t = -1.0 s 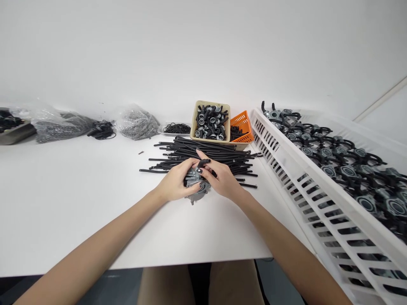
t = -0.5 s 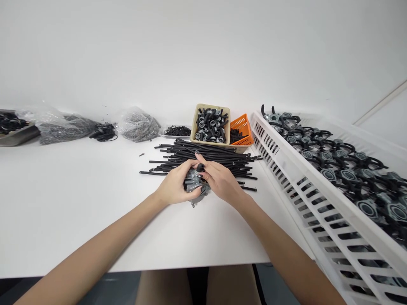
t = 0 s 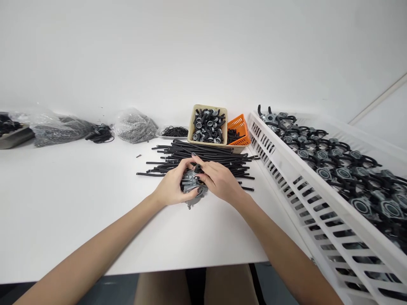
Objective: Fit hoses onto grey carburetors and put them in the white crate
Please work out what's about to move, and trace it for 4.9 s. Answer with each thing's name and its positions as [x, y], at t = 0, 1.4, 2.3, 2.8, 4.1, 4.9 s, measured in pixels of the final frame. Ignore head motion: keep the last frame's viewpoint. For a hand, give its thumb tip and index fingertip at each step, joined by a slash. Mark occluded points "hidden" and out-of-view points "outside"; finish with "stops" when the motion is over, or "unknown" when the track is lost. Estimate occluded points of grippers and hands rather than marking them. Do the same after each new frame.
grey carburetor: [193, 186] [190, 179] [172, 161] [165, 158] [174, 163] [175, 166]
black rubber hose: hidden hidden [198, 189] [220, 167] [230, 179] [238, 184]
carburetor cap with black elbow: [198, 169] [198, 160] [168, 137] [156, 132] [170, 138] [172, 140]
left hand: [196, 188]/[196, 161] [185, 158]/[193, 161] [161, 150]/[174, 151] [150, 148]/[166, 146] [162, 153]/[168, 150] [164, 155]/[170, 153]
right hand: [198, 174]/[189, 156] [209, 163]/[207, 165] [208, 188]/[205, 189] [215, 166]/[216, 161] [193, 175]/[196, 174] [192, 180]/[197, 180]

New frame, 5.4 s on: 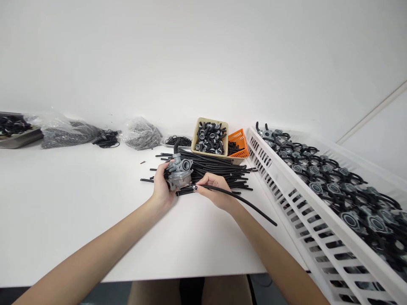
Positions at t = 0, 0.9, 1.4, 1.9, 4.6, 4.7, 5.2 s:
black rubber hose: [238, 197] [235, 201] [232, 208] [228, 206] [222, 229] [233, 221] [237, 199]
right hand: [195, 187]/[199, 188] [195, 190]/[196, 190] [191, 195]/[191, 195] [189, 196]/[190, 195] [193, 183]/[201, 197] [193, 183]/[201, 197] [198, 184]/[198, 192]

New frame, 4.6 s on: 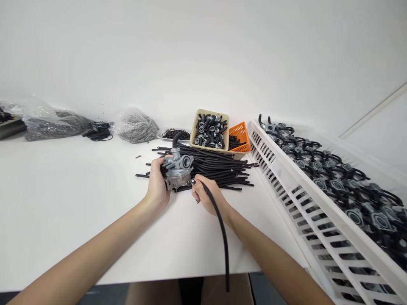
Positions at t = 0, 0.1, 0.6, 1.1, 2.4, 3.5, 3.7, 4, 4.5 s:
grey carburetor: [178, 170] [180, 170] [179, 169] [181, 174] [184, 177] stops
black rubber hose: [223, 229] [234, 221] [239, 198] [202, 174] [198, 178] [194, 190] stops
carburetor cap with black elbow: [176, 142] [178, 142] [175, 140] [180, 145] [185, 147] [187, 147] stops
left hand: [165, 157]/[172, 158] [166, 156]/[173, 158] [165, 158]/[173, 158] [169, 160]/[177, 160] [176, 162]/[181, 160] [175, 159]/[181, 162] [176, 158]/[183, 162] [178, 161]/[184, 164] [179, 163]/[184, 166]
right hand: [192, 180]/[200, 194] [192, 180]/[200, 195] [197, 181]/[197, 190] [190, 185]/[205, 177] [195, 181]/[203, 171] [192, 184]/[204, 173] stops

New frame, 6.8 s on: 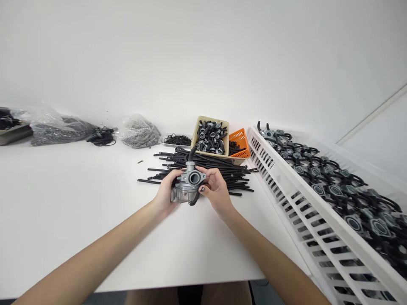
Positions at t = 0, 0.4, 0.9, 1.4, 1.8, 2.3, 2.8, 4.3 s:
grey carburetor: [188, 185] [188, 185] [188, 185] [188, 188] [188, 188] [189, 187] [188, 179] [186, 176]
black rubber hose: [196, 197] [196, 196] [195, 199] [195, 204] [170, 158] [166, 161] [186, 174] [191, 176]
left hand: [184, 171]/[188, 175] [185, 172]/[189, 173] [184, 173]/[188, 172] [178, 168]/[188, 172] [174, 162]/[194, 167] [178, 163]/[195, 170] [186, 168]/[187, 159] [188, 170]/[183, 159]
right hand: [196, 187]/[207, 179] [196, 187]/[206, 179] [197, 191]/[206, 175] [196, 196]/[204, 170] [198, 197]/[202, 169] [200, 194]/[203, 163] [207, 172]/[209, 167] [199, 183]/[200, 179]

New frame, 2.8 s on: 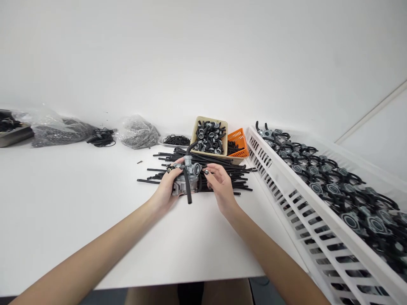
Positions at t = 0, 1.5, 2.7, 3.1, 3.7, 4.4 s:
grey carburetor: [186, 179] [185, 175] [185, 179] [182, 180] [180, 179] [208, 169]
black rubber hose: [185, 174] [190, 175] [187, 174] [180, 184] [177, 187] hidden
carburetor cap with black elbow: [189, 151] [192, 151] [193, 155] [182, 152] [179, 152] hidden
left hand: [184, 167]/[186, 159] [187, 170]/[182, 159] [184, 171]/[185, 163] [174, 164]/[187, 163] [172, 161]/[189, 162] [189, 180]/[186, 158]
right hand: [205, 171]/[208, 167] [198, 183]/[199, 179] [191, 185]/[188, 172] [192, 186]/[189, 174] [193, 187]/[187, 175] [202, 180]/[216, 159]

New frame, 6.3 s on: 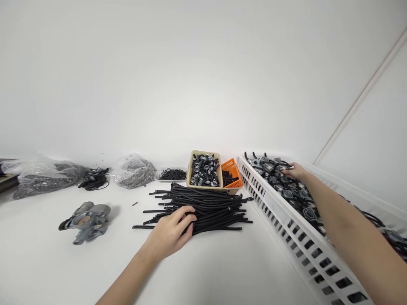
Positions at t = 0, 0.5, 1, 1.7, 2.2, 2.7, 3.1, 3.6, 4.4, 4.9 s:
grey carburetor: [284, 170] [278, 167] [272, 164] stops
grey carburetor: [88, 222] [88, 222] [88, 222] [88, 222] [88, 222] [88, 222] [88, 222] [88, 222] [199, 275] [212, 242]
carburetor cap with black elbow: hidden hidden hidden hidden [213, 168] [224, 194] [213, 214] [216, 212] [217, 213] [222, 208]
left hand: [189, 223]/[195, 220] [185, 217]/[189, 215] [187, 220]/[191, 217] [188, 222]/[192, 220] [187, 222]/[191, 221] [186, 220]/[190, 219] [180, 217]/[184, 215] [87, 241]/[68, 249] [202, 262]/[188, 273] [220, 253]/[218, 223]

